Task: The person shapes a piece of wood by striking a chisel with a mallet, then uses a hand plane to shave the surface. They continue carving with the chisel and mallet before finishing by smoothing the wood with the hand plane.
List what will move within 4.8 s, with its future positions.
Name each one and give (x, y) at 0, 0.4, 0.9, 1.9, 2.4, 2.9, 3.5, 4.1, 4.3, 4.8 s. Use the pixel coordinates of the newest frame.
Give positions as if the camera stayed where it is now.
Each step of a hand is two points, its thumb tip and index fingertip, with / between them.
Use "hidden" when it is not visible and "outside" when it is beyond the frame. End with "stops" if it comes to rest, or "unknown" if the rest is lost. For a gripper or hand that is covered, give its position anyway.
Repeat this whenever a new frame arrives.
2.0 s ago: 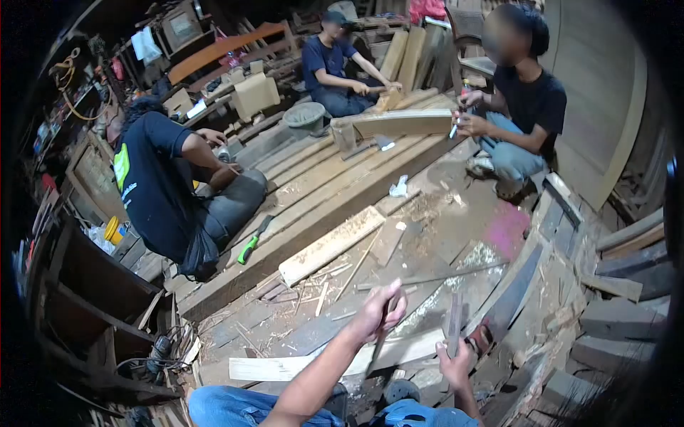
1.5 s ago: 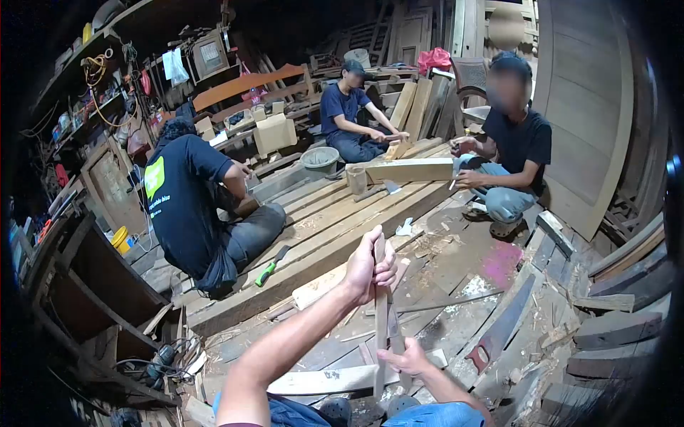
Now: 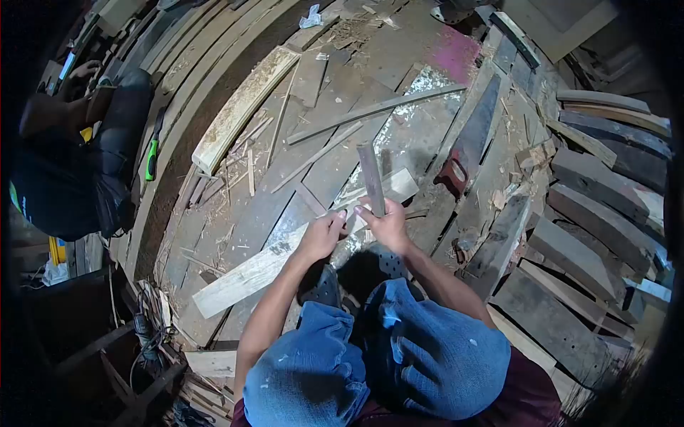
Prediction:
flat metal rasp: (371, 180) (373, 189) (372, 206) (374, 212) (369, 210) (369, 210) (379, 212) (368, 212) (371, 213) (368, 208)
thin wooden strip: (349, 216) (343, 217) (329, 215) (303, 235) (306, 226) (320, 215) (334, 207) (330, 206) stops
left hand: (344, 213)/(342, 225) (343, 228)/(338, 212) (344, 231)/(340, 212) (317, 242)/(309, 240) (310, 236)/(302, 232) (327, 230)/(324, 214) (343, 222)/(334, 211) stops
right hand: (357, 209)/(360, 204) (361, 217)/(366, 214) (371, 232)/(377, 221) (383, 228)/(384, 206) (383, 229)/(382, 208) (383, 226)/(384, 207) (390, 230)/(390, 209) (383, 230)/(381, 210) (386, 231)/(384, 210) (385, 224)/(382, 204)

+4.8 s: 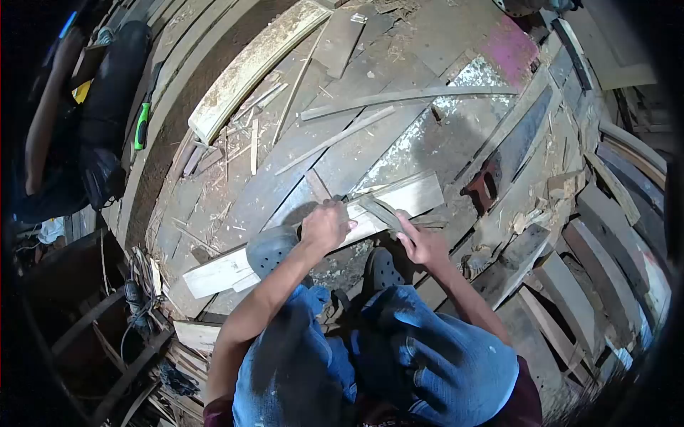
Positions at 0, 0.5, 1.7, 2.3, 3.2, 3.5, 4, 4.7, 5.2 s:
flat metal rasp: (384, 215) (388, 217) (398, 221) (403, 221) (404, 207) (423, 215) (419, 229) (370, 225) (373, 228)
thin wooden strip: (338, 203) (338, 206) (343, 220) (347, 217) (346, 204) (345, 191) (346, 200) (347, 205) (329, 204)
left hand: (355, 224)/(339, 210) (353, 224)/(340, 210) (347, 239)/(343, 222) (341, 232)/(339, 223) (344, 239)/(345, 207) (357, 227)/(354, 200) (354, 228)/(354, 199) (349, 228)/(353, 204) (339, 236)/(332, 210)
right hand: (399, 236)/(401, 213) (406, 238)/(405, 216) (410, 243)/(412, 221) (426, 252)/(429, 232) (428, 244)/(436, 234) (428, 252)/(438, 243) (423, 248)/(433, 254) (375, 247)/(389, 237) (380, 250)/(393, 243)

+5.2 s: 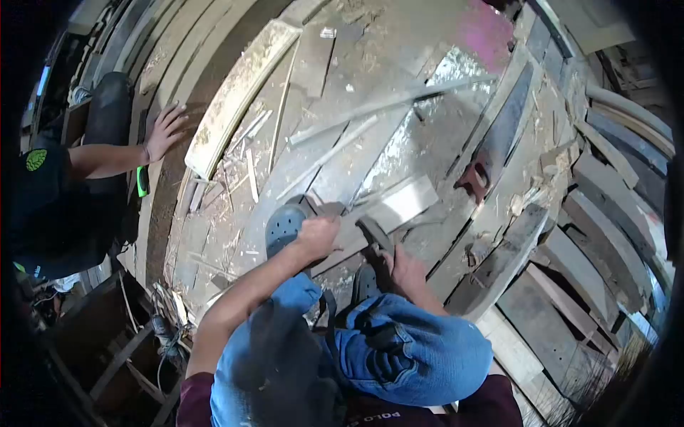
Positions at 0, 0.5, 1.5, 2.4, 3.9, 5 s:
flat metal rasp: (375, 235) (363, 240) (374, 230) (343, 255) (358, 267) (369, 236)
thin wooden strip: (330, 220) (315, 210) (306, 208) (315, 222) (320, 232) (321, 226)
left hand: (344, 247)/(335, 224) (331, 258)/(324, 222) (320, 256)/(310, 235) (317, 230)/(326, 224) (338, 251)/(323, 241) (328, 230)/(320, 231)
right hand: (384, 255)/(396, 246) (371, 259)/(384, 256) (373, 253)/(388, 252) (355, 274)/(368, 268) (394, 261)/(403, 253) (378, 265)/(391, 263)

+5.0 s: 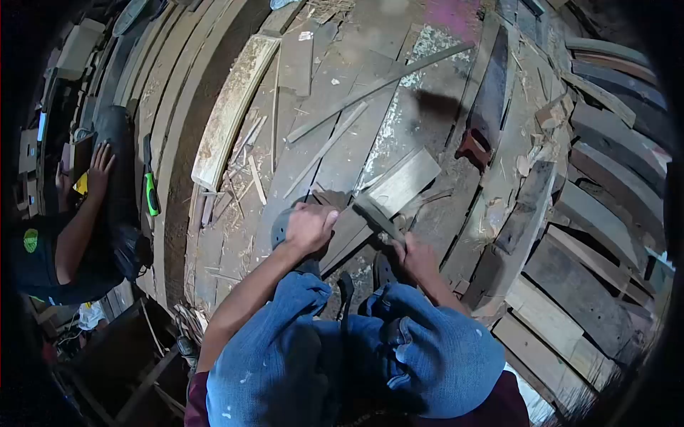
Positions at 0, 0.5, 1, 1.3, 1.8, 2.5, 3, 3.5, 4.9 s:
flat metal rasp: (378, 218) (367, 229) (354, 247) (368, 226) (362, 240) (351, 255) (353, 255) (348, 257) (374, 221)
left hand: (335, 214)/(328, 218) (330, 209)/(329, 209) (325, 202)/(328, 199) (325, 201)/(327, 199) (326, 204)/(328, 200) (326, 203)/(328, 200) (325, 202)/(328, 199) (325, 201)/(328, 201) (327, 206)/(329, 201)
right hand: (392, 245)/(405, 242) (386, 252)/(398, 248) (379, 258)/(393, 255) (386, 249)/(400, 247) (384, 253)/(399, 252) (373, 272)/(389, 268) (372, 270)/(387, 262) (376, 264)/(387, 256) (393, 242)/(404, 242)

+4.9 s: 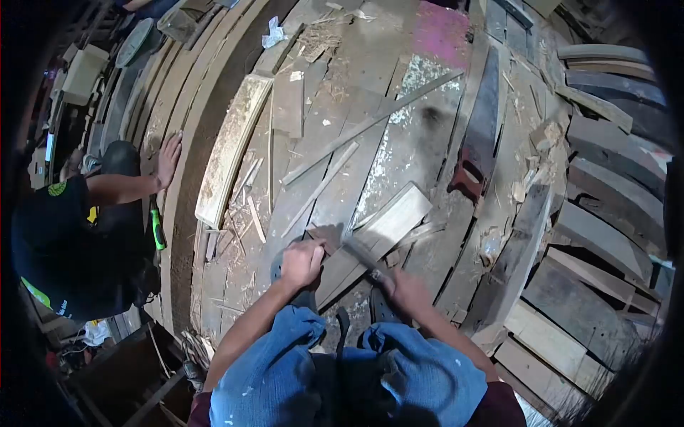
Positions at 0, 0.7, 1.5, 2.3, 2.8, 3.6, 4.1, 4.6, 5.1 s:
flat metal rasp: (367, 259) (353, 293) (349, 292) (360, 273) (354, 287) (361, 268) (384, 254) (426, 247) (410, 267)
thin wooden strip: (322, 247) (317, 244) (318, 244) (318, 244) (318, 243) (319, 244) (318, 243) (347, 256) (346, 248)
left hand: (320, 248)/(322, 242) (318, 246)/(320, 239) (314, 244)/(319, 238) (315, 245)/(320, 239) (316, 245)/(319, 239) (316, 245)/(320, 240) (316, 245)/(321, 240) (358, 269)/(346, 256) (361, 256)/(344, 255)
right hand: (384, 280)/(396, 278) (375, 301)/(389, 295) (375, 297)/(386, 289) (382, 285)/(395, 279) (379, 299)/(390, 291) (380, 293)/(389, 283) (403, 275)/(414, 271) (429, 275)/(440, 271) (415, 290)/(425, 290)

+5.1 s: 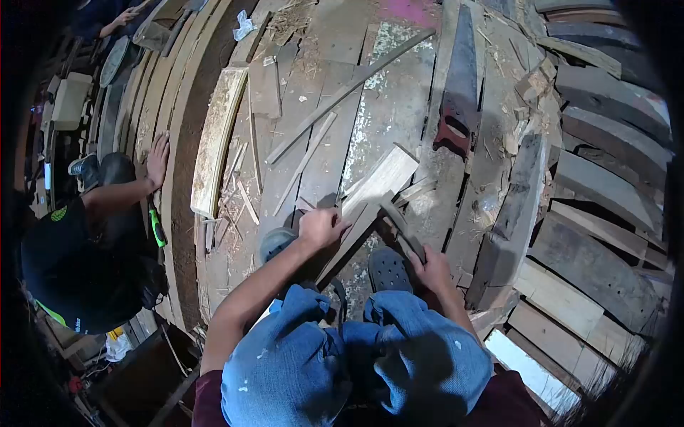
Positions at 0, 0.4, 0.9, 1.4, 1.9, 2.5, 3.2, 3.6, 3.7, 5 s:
flat metal rasp: (403, 230) (420, 226) (412, 226) (392, 219) (406, 204) (415, 207) (355, 200) (344, 214) (341, 228) (336, 249)
thin wooden strip: (335, 217) (339, 209) (330, 227) (338, 225) (334, 232) (334, 223) (334, 226) (331, 226) (323, 226) (303, 226)
left hand: (350, 224)/(334, 224) (356, 220)/(335, 219) (345, 243)/(330, 232) (345, 242)/(331, 236) (337, 249)/(326, 238) (339, 236)/(328, 229) (345, 243)/(333, 227) (338, 237)/(325, 231) (334, 241)/(324, 233) (309, 250)/(305, 254)
right hand: (410, 254)/(422, 253) (425, 254)/(435, 250) (417, 251)/(428, 250) (402, 245)/(414, 241) (417, 233)/(426, 226) (425, 234)/(436, 229) (364, 227)/(377, 215) (366, 240)/(366, 219) (366, 254)/(363, 230) (376, 268)/(352, 245)

